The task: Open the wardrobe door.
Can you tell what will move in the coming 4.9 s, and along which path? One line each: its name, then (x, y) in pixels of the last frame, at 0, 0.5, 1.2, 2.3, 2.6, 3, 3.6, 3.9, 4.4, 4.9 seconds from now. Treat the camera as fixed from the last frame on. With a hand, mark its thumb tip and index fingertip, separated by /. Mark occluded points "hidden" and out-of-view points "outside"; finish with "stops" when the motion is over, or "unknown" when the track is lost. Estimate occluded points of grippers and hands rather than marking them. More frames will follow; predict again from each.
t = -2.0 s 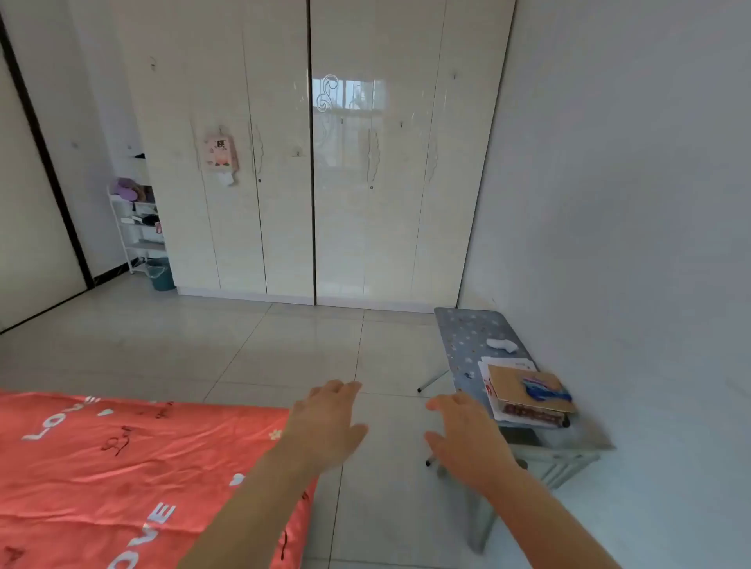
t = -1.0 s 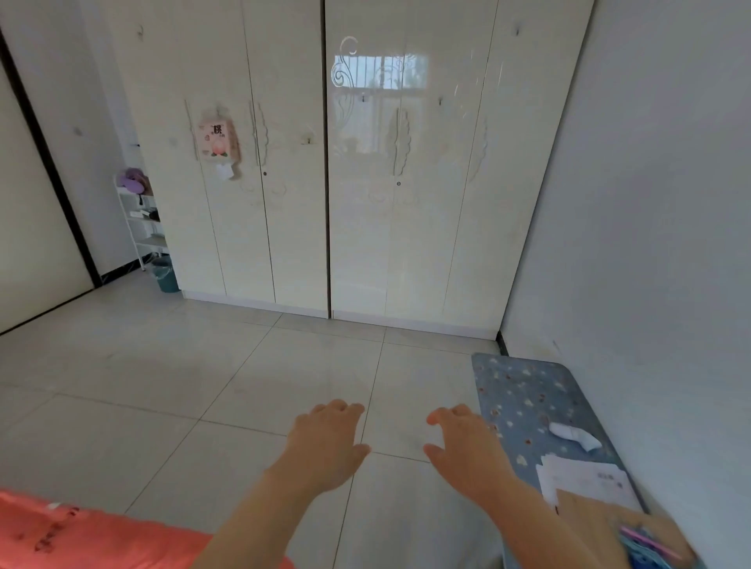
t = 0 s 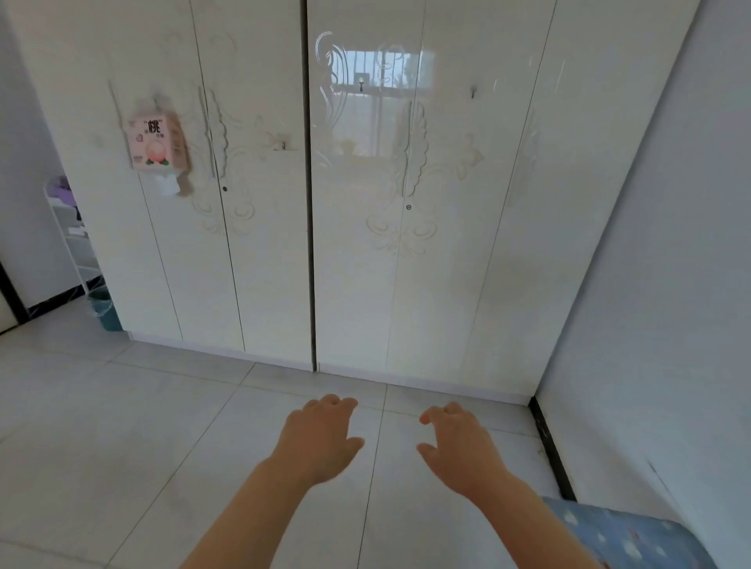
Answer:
cream wardrobe door with floral pattern: (455, 176) (455, 176) (455, 176) (455, 176) (457, 132) (448, 129) (444, 121) (456, 116) (479, 106) (519, 108)
left hand: (366, 431)/(358, 390) (357, 315)/(352, 296) (343, 242)/(342, 233) (394, 155)/(400, 144) (398, 158)/(404, 142) (398, 153)/(403, 142) (405, 141)/(403, 125) (421, 151)/(428, 139) (463, 153)/(466, 131) (511, 148)/(513, 126)
right hand: (415, 435)/(419, 408) (383, 317)/(385, 306) (358, 248)/(362, 242) (405, 150)/(414, 136) (406, 146)/(423, 132) (413, 134)/(414, 133) (427, 136)/(430, 138) (429, 117)/(435, 110) (469, 111)/(467, 98) (518, 118)/(519, 101)

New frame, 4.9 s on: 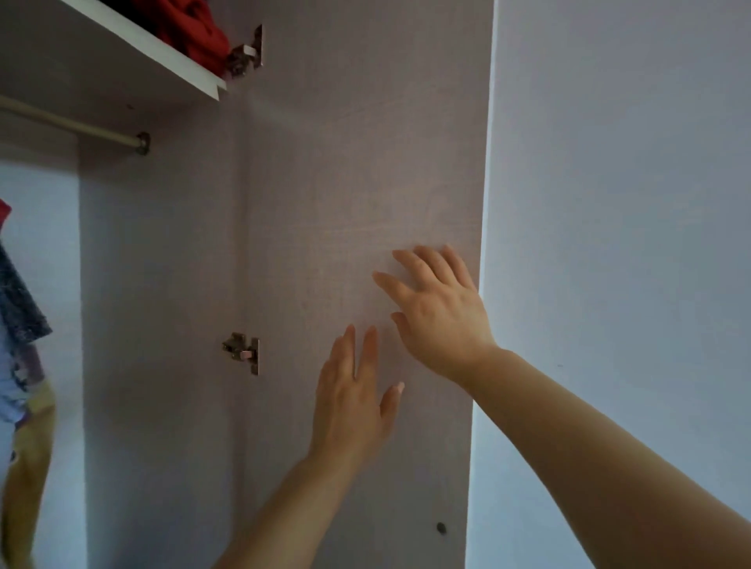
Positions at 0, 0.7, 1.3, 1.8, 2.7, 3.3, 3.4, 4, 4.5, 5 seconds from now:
left hand: (399, 374)/(366, 320) (397, 368)/(384, 328) (286, 377)/(271, 339) outside outside unknown
right hand: (399, 307)/(381, 269) (413, 311)/(407, 287) (318, 336)/(307, 312) (38, 442)/(1, 410) outside unknown

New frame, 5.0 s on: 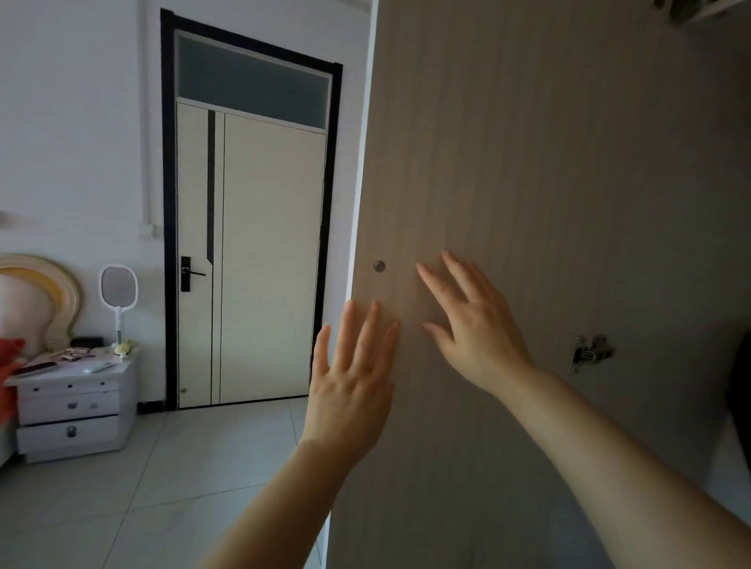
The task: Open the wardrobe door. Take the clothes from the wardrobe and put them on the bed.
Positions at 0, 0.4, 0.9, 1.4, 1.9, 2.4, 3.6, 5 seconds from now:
left hand: (383, 396)/(383, 326) (511, 440)/(496, 377) (744, 488)/(707, 415) outside outside outside outside outside
right hand: (425, 322)/(422, 261) (573, 401)/(569, 344) outside outside outside outside outside unknown

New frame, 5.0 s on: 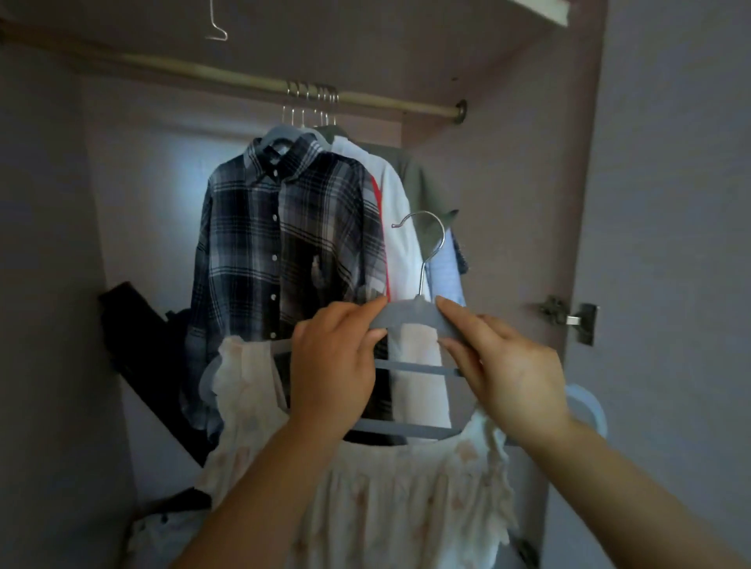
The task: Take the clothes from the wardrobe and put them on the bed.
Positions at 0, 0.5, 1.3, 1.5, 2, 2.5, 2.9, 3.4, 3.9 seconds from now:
cream floral dress on hanger: (375, 493) outside hidden hidden hidden hidden hidden hidden hidden
left hand: (370, 329)/(376, 300) outside unknown
right hand: (443, 334)/(440, 301) outside unknown

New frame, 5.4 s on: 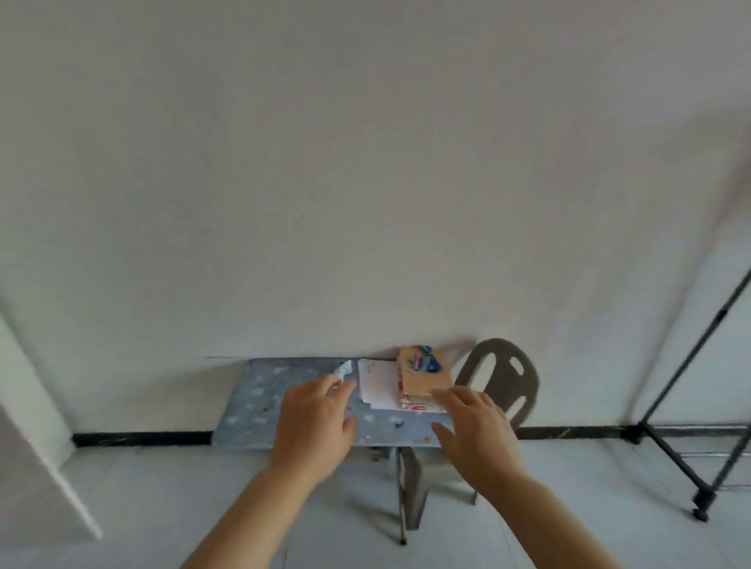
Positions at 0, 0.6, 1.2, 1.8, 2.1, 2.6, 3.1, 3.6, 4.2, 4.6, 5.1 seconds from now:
left hand: (347, 443)/(347, 402) outside outside outside outside unknown
right hand: (427, 416)/(425, 382) outside outside outside outside unknown

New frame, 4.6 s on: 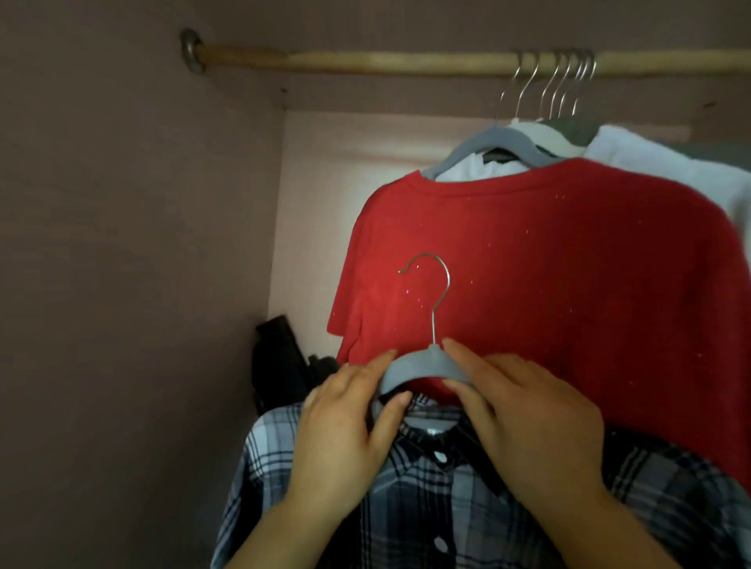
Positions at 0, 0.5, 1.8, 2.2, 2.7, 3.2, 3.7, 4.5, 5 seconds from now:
dark plaid shirt on hanger: (434, 510) outside hidden hidden hidden hidden hidden hidden hidden
left hand: (411, 392)/(396, 350) outside unknown
right hand: (454, 381)/(446, 346) outside unknown

